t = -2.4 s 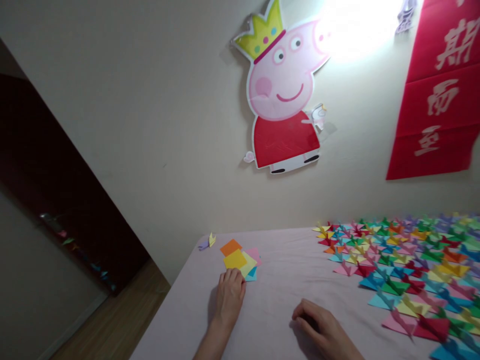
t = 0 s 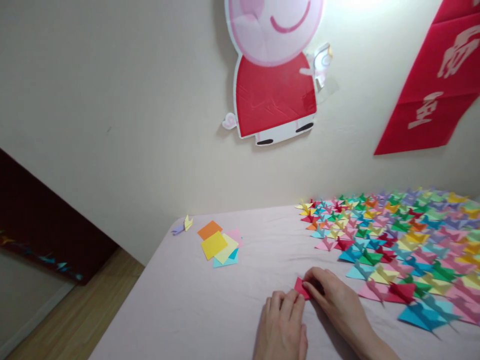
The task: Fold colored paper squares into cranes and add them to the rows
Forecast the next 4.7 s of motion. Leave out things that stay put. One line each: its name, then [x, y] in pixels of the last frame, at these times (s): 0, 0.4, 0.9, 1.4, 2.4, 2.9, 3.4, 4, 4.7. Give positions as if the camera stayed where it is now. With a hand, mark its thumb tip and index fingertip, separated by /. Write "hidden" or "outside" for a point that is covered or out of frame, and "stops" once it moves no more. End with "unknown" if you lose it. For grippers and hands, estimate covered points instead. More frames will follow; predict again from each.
left hand: [301, 328]/[306, 297] [306, 326]/[307, 296] [307, 324]/[306, 298] [306, 323]/[306, 300] [295, 297]/[295, 287] [275, 310]/[288, 286] [285, 308]/[295, 289] [288, 307]/[295, 288] [287, 296]/[289, 302]
right hand: [306, 282]/[306, 288] [306, 282]/[307, 287] [306, 287]/[304, 283] [317, 294]/[306, 277] [315, 292]/[305, 276] [319, 292]/[305, 279] [314, 298]/[302, 282] [309, 296]/[299, 287] [309, 295]/[298, 287]

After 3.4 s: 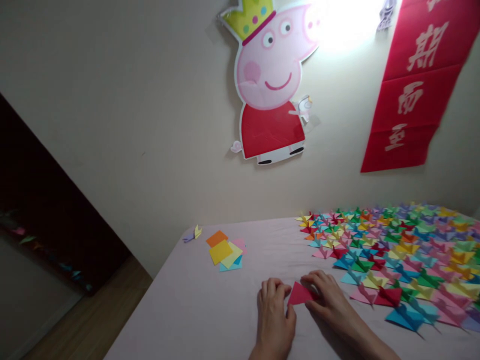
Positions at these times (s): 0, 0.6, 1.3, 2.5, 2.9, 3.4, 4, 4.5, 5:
red paper square: [299, 295] [296, 295] [294, 291] [291, 291] [289, 288] [289, 288] [289, 290] [292, 290] [293, 289]
left hand: [284, 309]/[293, 291] [287, 308]/[293, 290] [285, 298]/[287, 301] [283, 316]/[289, 287] [281, 314]/[291, 293] [283, 315]/[291, 294] [282, 320]/[296, 296] [284, 320]/[295, 296] [289, 314]/[294, 300]
right hand: [310, 300]/[299, 286] [305, 298]/[296, 290] [303, 293]/[294, 287] [300, 290]/[304, 300] [299, 284]/[302, 293] [298, 283]/[301, 292] [298, 283]/[300, 290] [299, 282]/[300, 289] [297, 291]/[294, 287]

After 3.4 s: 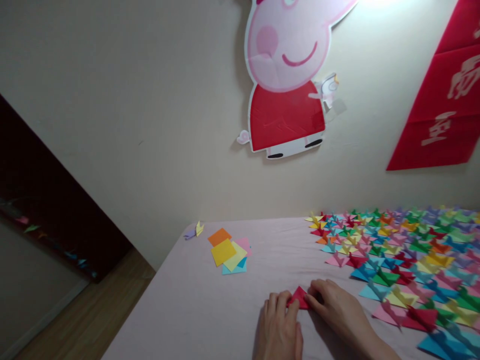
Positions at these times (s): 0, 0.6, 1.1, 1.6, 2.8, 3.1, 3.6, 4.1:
red paper square: [299, 298] [299, 300] [302, 300] [304, 299] [303, 300] [300, 301] [300, 302] [308, 308]
left hand: [293, 330]/[302, 305] [291, 333]/[307, 307] [293, 332]/[306, 307] [299, 327]/[305, 312] [290, 311]/[297, 304] [277, 320]/[291, 297] [289, 319]/[299, 296] [314, 334]/[309, 301]
right hand: [310, 292]/[313, 302] [309, 292]/[312, 301] [311, 292]/[312, 299] [309, 302]/[305, 297] [315, 307]/[304, 291] [321, 308]/[305, 291] [316, 312]/[304, 298] [317, 308]/[313, 313]

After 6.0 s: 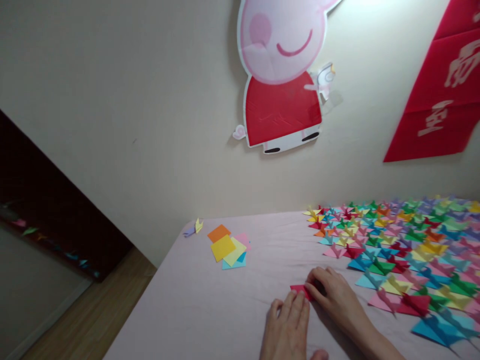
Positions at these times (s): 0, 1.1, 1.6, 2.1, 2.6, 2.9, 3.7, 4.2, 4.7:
red paper square: [301, 292] [302, 292] [304, 291] [304, 291] [305, 292] [304, 292] [309, 298] [313, 301] [309, 310]
left hand: [323, 351]/[310, 300] [324, 351]/[303, 299] [325, 351]/[305, 299] [323, 347]/[301, 302] [304, 295]/[299, 288] [290, 300]/[296, 289] [298, 302]/[305, 287] [303, 297]/[314, 291] [292, 301]/[303, 305]
right hand: [307, 282]/[311, 290] [308, 282]/[307, 286] [312, 294]/[306, 283] [323, 295]/[308, 279] [322, 294]/[307, 279] [319, 295]/[306, 280] [325, 307]/[315, 297] [324, 300]/[316, 295] [319, 300]/[313, 308]

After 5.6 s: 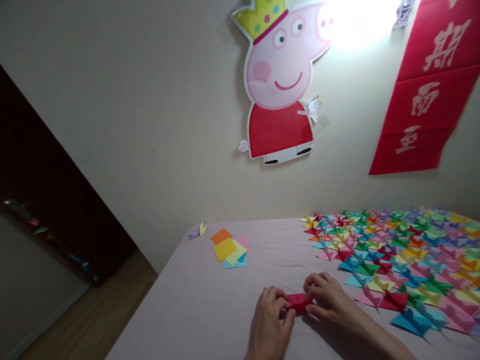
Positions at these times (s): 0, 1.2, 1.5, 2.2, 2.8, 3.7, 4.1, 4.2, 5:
left hand: [288, 312]/[294, 313] [318, 357]/[304, 309] [319, 355]/[303, 310] [317, 355]/[301, 310] [312, 349]/[301, 311] [313, 348]/[301, 312] [307, 325]/[302, 314] [302, 315]/[301, 310] [284, 313]/[295, 303]
right hand: [305, 305]/[309, 310] [303, 293]/[305, 301] [303, 294]/[305, 300] [304, 293]/[304, 298] [304, 301]/[303, 297] [311, 306]/[302, 295] [322, 308]/[304, 292] [319, 306]/[304, 291] [312, 303]/[302, 293]

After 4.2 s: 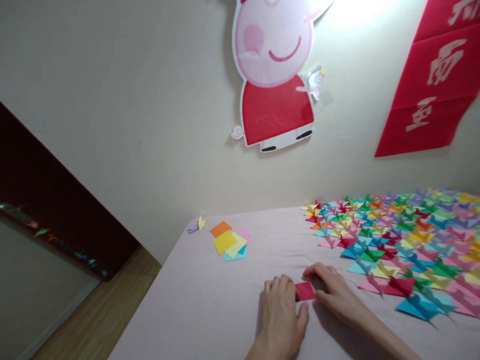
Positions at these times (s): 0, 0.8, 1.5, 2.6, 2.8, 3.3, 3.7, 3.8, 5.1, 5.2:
red paper square: [305, 292] [302, 291] [300, 293] [293, 263] [287, 255] [288, 255] [287, 251] [288, 251] [290, 261] [288, 260]
left hand: [304, 305]/[302, 300] [285, 303]/[297, 293] [290, 306]/[297, 288] [288, 262]/[286, 264] [280, 249]/[280, 255] [280, 249]/[273, 247] [284, 254]/[275, 243] [286, 255]/[280, 246] stops
right hand: [321, 295]/[305, 281] [314, 293]/[303, 283] [316, 297]/[305, 287] [298, 257]/[300, 268] [294, 253]/[296, 264] [294, 256]/[294, 242] [297, 253]/[291, 251] [297, 253]/[291, 251] [295, 254]/[293, 244] [295, 254]/[292, 247]

